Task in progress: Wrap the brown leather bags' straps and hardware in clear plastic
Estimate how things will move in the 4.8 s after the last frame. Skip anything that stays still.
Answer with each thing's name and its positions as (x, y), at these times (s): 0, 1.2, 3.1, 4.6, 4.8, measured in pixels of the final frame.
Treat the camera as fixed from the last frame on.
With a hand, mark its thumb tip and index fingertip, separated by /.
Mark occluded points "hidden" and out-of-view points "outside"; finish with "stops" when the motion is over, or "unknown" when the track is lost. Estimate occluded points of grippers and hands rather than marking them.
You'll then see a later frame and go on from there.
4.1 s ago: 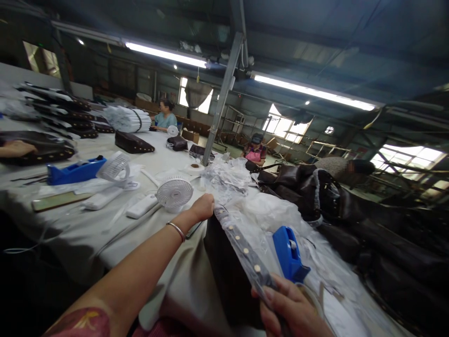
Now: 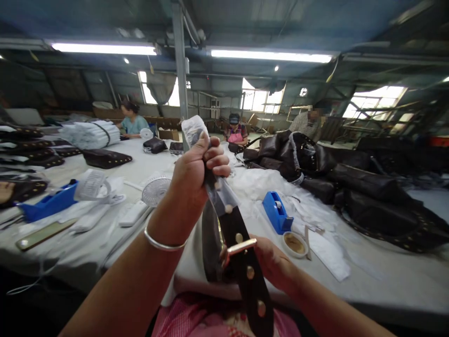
brown leather bag with studded strap: (221, 239) (208, 219) (211, 222) (214, 228) (214, 232)
long clear plastic strap sleeve: (200, 145) (176, 179) (177, 192) (192, 191) (189, 190)
left hand: (207, 135)/(214, 143) (223, 212)/(239, 236) (245, 236)/(257, 273) (252, 328)/(267, 301) (210, 215)/(218, 217)
right hand: (264, 243)/(225, 250) (233, 219)/(231, 219) (241, 230)/(231, 245) (236, 224)/(236, 217) (238, 231)/(236, 219)

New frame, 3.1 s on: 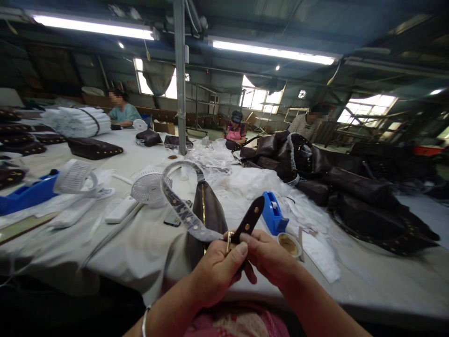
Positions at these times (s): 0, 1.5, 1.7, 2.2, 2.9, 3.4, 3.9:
brown leather bag with studded strap: (207, 225) (209, 231) (210, 236) (203, 245) (210, 247) (199, 240) (201, 237)
long clear plastic strap sleeve: (170, 190) (187, 189) (185, 189) (197, 207) (224, 211) (207, 215) (206, 197)
left hand: (245, 243)/(256, 284) outside/(269, 320) (206, 217)/(214, 219) (184, 180)/(194, 177) (219, 180)/(230, 187) (181, 172)/(186, 175) (175, 261)/(178, 239)
right hand: (241, 236)/(228, 251) (234, 228)/(233, 219) (236, 235)/(234, 222) (241, 254)/(228, 236) (226, 213)/(218, 221) (241, 270)/(244, 281) (245, 235)/(247, 236)

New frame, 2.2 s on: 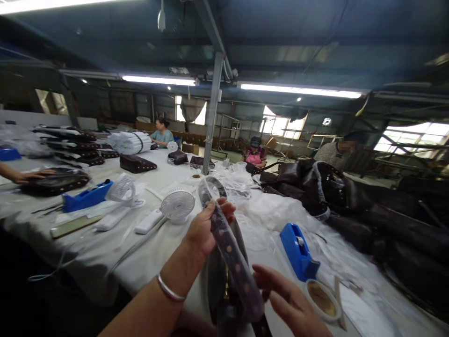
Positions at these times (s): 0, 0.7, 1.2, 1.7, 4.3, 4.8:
brown leather bag with studded strap: (228, 271) (237, 275) (224, 265) (222, 263) hidden hidden
long clear plastic strap sleeve: (221, 229) (248, 238) (229, 240) (227, 220) (245, 222) (245, 222)
left hand: (215, 202)/(223, 201) (247, 206)/(256, 214) (210, 194)/(214, 196) (198, 284)/(202, 260) unknown
right hand: (269, 291)/(253, 267) (255, 242)/(245, 249) (267, 312)/(270, 329) (268, 271)/(270, 273) (319, 249)/(322, 248) (318, 243)/(321, 243)

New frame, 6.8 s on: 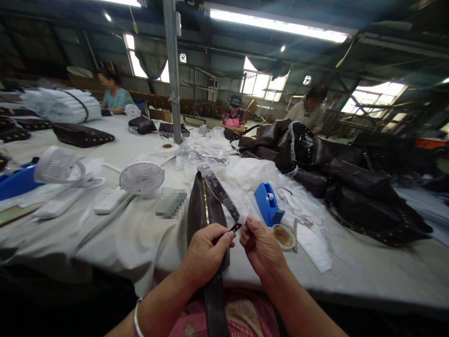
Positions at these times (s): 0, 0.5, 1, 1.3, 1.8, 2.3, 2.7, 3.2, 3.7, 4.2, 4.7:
brown leather bag with studded strap: (205, 213) (201, 213) (199, 214) (199, 213) (197, 211) (196, 207) (200, 212) (199, 215) stops
small translucent plastic wrapper: (244, 220) (240, 221) (237, 225) (234, 229) (221, 233) (214, 240) (209, 245) (201, 252) (201, 250) (206, 248) (202, 252)
left hand: (233, 233)/(235, 246) (228, 232)/(230, 246) (230, 236)/(232, 250) (228, 243)/(232, 240) (200, 224)/(212, 219) (214, 253)/(232, 240) (208, 264)/(208, 259) (208, 250)/(196, 255) (211, 250)/(195, 255) (199, 259)/(198, 263) (203, 260)/(194, 264)
right hand: (248, 218)/(249, 225) (247, 219)/(243, 225) (243, 224)/(237, 229) (239, 230)/(235, 239) (216, 254)/(212, 255) (207, 256)/(201, 256) (209, 254)/(205, 262) (210, 259)/(209, 256) (210, 254)/(208, 264) (209, 257)/(207, 250) (210, 262)/(206, 267)

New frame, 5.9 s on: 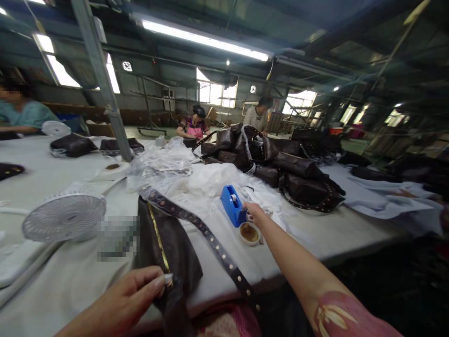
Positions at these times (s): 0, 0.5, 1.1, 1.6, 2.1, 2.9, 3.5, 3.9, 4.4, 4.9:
brown leather bag with studded strap: (167, 251) (165, 245) (153, 244) (151, 246) (154, 243) (145, 248) (140, 242) (143, 256) (135, 251) (133, 246)
small translucent plastic wrapper: (168, 279) (171, 277) (176, 278) (174, 282) (178, 278) (172, 281) (168, 285) (166, 287) (162, 294) (162, 293)
left hand: (174, 279)/(159, 303) (173, 273)/(163, 301) (170, 286)/(168, 303) (169, 295)/(170, 307) (170, 288)/(173, 300) (163, 288)/(162, 294) (166, 277)/(162, 291) (159, 304)/(156, 313) (156, 313)/(158, 311) (157, 310)/(159, 308)
right hand: (244, 202)/(245, 203) (246, 207)/(247, 208) (209, 236)/(214, 245) (176, 277)/(185, 278) (184, 275)/(183, 277) (173, 293)/(170, 274) (172, 277)/(177, 272) (174, 292)/(167, 280) (158, 280)/(138, 292) (156, 270)/(147, 291)

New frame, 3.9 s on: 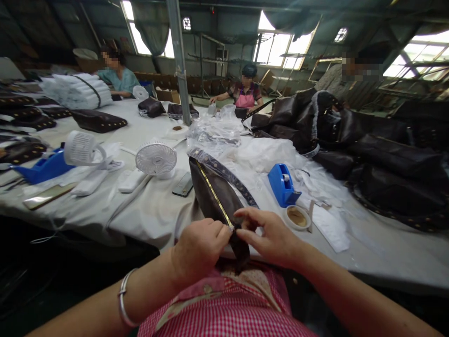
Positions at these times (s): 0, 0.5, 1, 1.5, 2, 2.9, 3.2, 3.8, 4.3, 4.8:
brown leather bag with studded strap: (214, 198) (209, 193) (207, 189) (208, 189) (207, 190) (213, 195) stops
left hand: (228, 237)/(224, 242) (226, 242)/(226, 241) (226, 240)/(226, 239) (229, 239)/(227, 240) (227, 239)/(229, 236) (231, 226)/(229, 241) (233, 227)/(227, 238) (230, 228)/(227, 243) (228, 242)/(227, 246) (232, 247)/(232, 243)
right hand: (239, 233)/(232, 223) (226, 220)/(211, 222) (226, 212)/(219, 224) (228, 221)/(224, 227) (234, 221)/(230, 228) (237, 225)/(232, 231) (245, 239)/(230, 232) (243, 222)/(234, 218) (239, 224)/(230, 226) (237, 230)/(234, 235)

